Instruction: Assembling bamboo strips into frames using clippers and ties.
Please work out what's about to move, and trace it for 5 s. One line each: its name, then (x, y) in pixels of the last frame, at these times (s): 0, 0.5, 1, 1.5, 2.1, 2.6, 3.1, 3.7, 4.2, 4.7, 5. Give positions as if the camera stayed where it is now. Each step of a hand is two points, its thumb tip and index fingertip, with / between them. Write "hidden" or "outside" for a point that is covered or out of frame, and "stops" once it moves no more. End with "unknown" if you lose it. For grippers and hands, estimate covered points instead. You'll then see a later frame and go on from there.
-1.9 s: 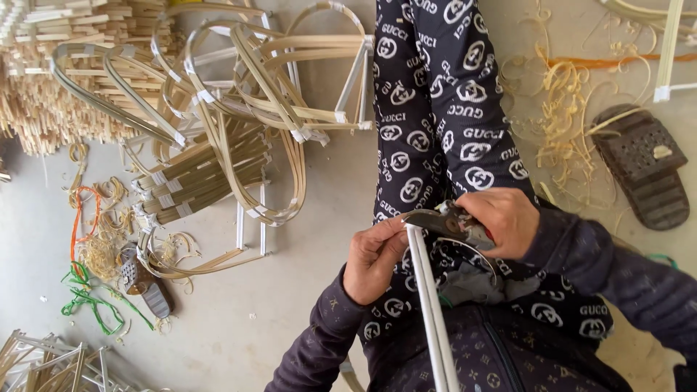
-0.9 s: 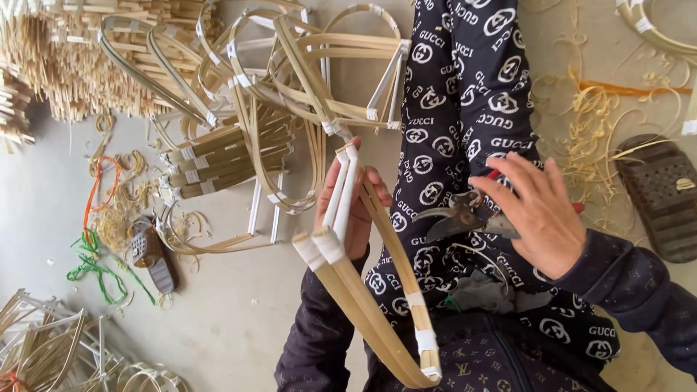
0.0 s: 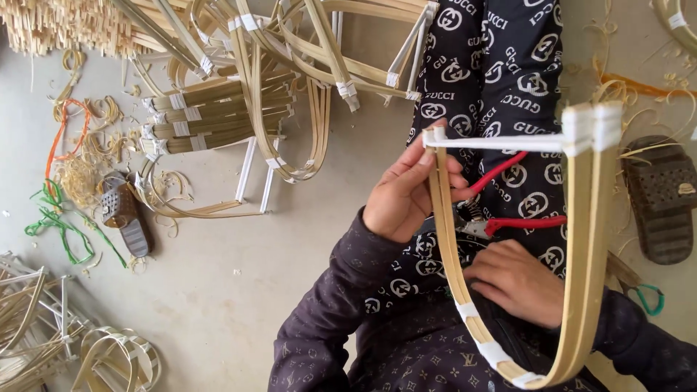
U-shaped bamboo frame with white ties: (517, 240) (567, 281) (537, 268) (559, 284) (537, 266) (542, 139) (601, 176) outside (636, 174) (533, 110) (487, 107)
grey and green cloth glove: (502, 242) (507, 216) (491, 200) (483, 191) (497, 295) (559, 173) (514, 166) (519, 161) (552, 143) outside (689, 210)
left hand: (423, 153)/(440, 121) (470, 171)/(491, 144) (445, 168)/(467, 134) (453, 170)/(483, 142) (416, 169)/(437, 133) (432, 270)/(393, 210) (574, 326)/(578, 229) (567, 289)/(575, 281) (529, 276)/(539, 274) (460, 230)/(478, 228) (486, 219)/(490, 185)
right hand: (476, 291)/(460, 270) (511, 205)/(530, 203) (483, 218)/(484, 174) (474, 208)/(499, 181) (507, 304)/(496, 294) (560, 189)/(557, 152) (496, 180)/(500, 169) (510, 174)/(512, 159) (530, 149)/(538, 136) outside (670, 213)/outside

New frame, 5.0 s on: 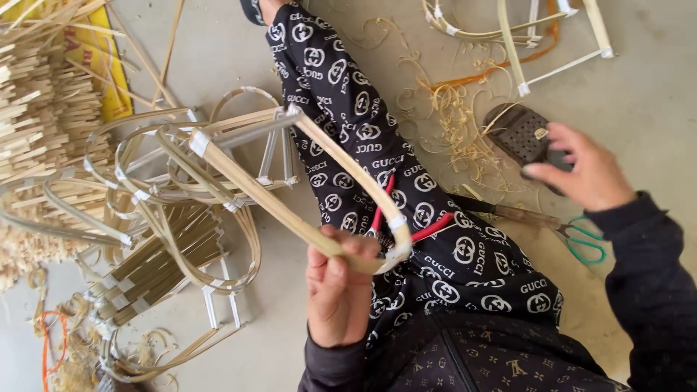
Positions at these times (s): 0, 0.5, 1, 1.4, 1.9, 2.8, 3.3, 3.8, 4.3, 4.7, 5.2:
U-shaped bamboo frame with white ties: (300, 191) (453, 233) (459, 224) (425, 257) (404, 218) (433, 241) (444, 277) (469, 286) (469, 307) (455, 293) (464, 306)
grey and green cloth glove: (555, 161) (560, 180) stops
wooden-handled knife: (503, 211) hidden hidden hidden (528, 202) (426, 294) (412, 326) (429, 317) (445, 307) (425, 345) (445, 299)
left hand: (341, 264)/(335, 238) (429, 294)/(442, 258) (407, 270)/(415, 266) (377, 286)/(386, 274) (358, 270)/(369, 251) (350, 267)/(370, 261) (364, 275)/(383, 270) (363, 295)/(381, 294) (362, 321)/(382, 321) (364, 305)/(385, 301) (358, 323)/(376, 314)
right hand: (529, 175)/(551, 130) (452, 179)/(438, 180) (441, 208)/(439, 196) (479, 227)/(470, 207) (533, 224)/(543, 208) (432, 298)/(402, 271) (407, 327)/(386, 287) (423, 313)/(399, 277) (438, 313)/(419, 292) (416, 345)/(388, 297) (432, 296)/(411, 272)

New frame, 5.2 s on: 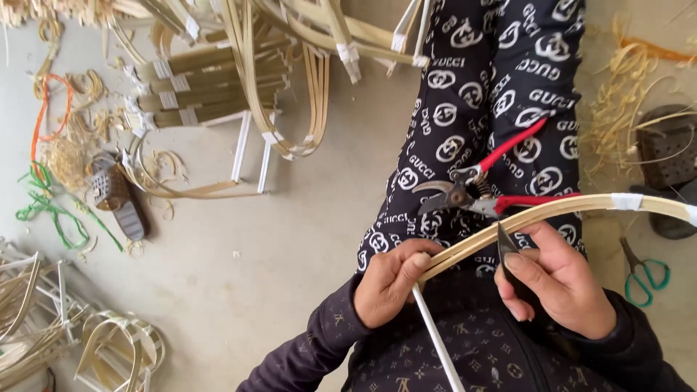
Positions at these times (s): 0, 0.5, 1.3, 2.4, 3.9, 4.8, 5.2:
U-shaped bamboo frame with white ties: (566, 289) (580, 277) (565, 293) (541, 316) (448, 312) (437, 300) (420, 244)
wooden-handled knife: (515, 267) (473, 294) (462, 297) (518, 283) hidden hidden hidden
left hand: (420, 249)/(440, 248) (449, 236)/(473, 233) (433, 252)/(456, 254) (436, 268)/(446, 277) (390, 292)/(408, 295) (438, 267)/(452, 269) (448, 224)/(469, 213)
right hand: (516, 259)/(498, 224) (471, 286)/(465, 241) (461, 295)/(447, 262) (510, 280)/(497, 264) (471, 271)/(465, 255) (471, 285)/(471, 246) (476, 248)/(473, 209)

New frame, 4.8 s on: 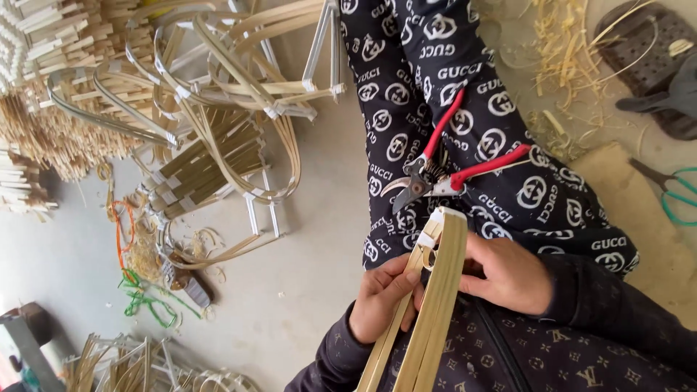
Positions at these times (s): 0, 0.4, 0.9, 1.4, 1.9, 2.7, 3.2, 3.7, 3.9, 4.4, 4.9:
red-handled pruning shears: (438, 169) (438, 169) (438, 169) (438, 169) (434, 201) (491, 146) (459, 164) (461, 200) (456, 198) (449, 162) (481, 106)
U-shaped bamboo frame with white ties: (423, 305) (391, 258) (357, 184) outside hidden hidden hidden hidden hidden hidden hidden
U-shaped bamboo frame with white ties: (245, 71) (245, 71) (245, 71) (245, 71) (217, 152) (309, 234) (408, 273) (406, 293) (407, 295) (414, 296) (421, 194)
left hand: (413, 274)/(432, 270) (408, 232)/(428, 213) (317, 201)/(313, 175) (267, 175)/(244, 141) (155, 137)/(157, 123) (300, 165)/(299, 125) (378, 196)/(392, 171) (408, 214)/(429, 190) (410, 215)/(427, 192) (402, 217)/(417, 200) (361, 291)/(367, 221)
right hand: (452, 281)/(442, 243) (444, 245)/(423, 212) (447, 229)/(429, 195) (551, 69)/(526, 61) (455, 205)/(428, 163) (480, 177)/(471, 133) (483, 179)/(451, 126) (482, 229)/(436, 158) (470, 226)/(432, 163) (458, 172)/(455, 152) (450, 153)/(442, 124)

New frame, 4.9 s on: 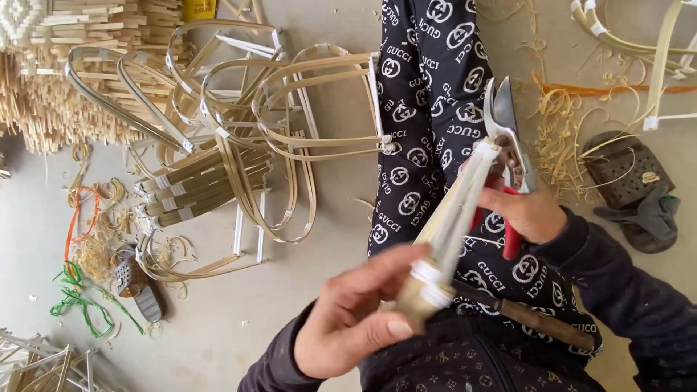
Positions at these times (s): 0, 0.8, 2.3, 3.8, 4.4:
red-handled pruning shears: (509, 163) (593, 188) (451, 212) stops
U-shaped bamboo frame with white ties: (449, 229) (423, 301) (441, 202) (502, 223) (510, 215)
left hand: (401, 307)/(413, 243) (425, 218)/(440, 195) (329, 185)/(335, 155) (467, 249)/(490, 234) (467, 247)/(488, 227)
right hand: (474, 198)/(469, 170) (542, 201)/(560, 153) (487, 232)/(472, 182) (494, 199)/(486, 181) (502, 182)/(498, 176)

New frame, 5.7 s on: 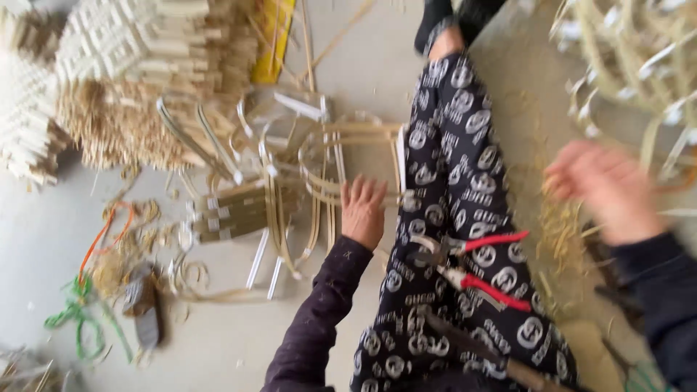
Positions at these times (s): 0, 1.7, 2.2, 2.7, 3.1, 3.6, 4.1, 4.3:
red-handled pruning shears: (460, 264) (460, 264) (460, 264) (483, 260) (513, 255) (636, 137) (571, 155) (546, 186)
U-shaped bamboo frame with white ties: (354, 161) (441, 229) (394, 230) (390, 238) (440, 286) (456, 311) (445, 242) (474, 300)
left hand: (374, 205)/(378, 183) (391, 205)/(396, 188) (373, 217)/(378, 202) (386, 233)/(392, 223) (453, 234)/(469, 221) (458, 238)/(473, 232) (391, 211)/(385, 177) (463, 260)/(488, 243)

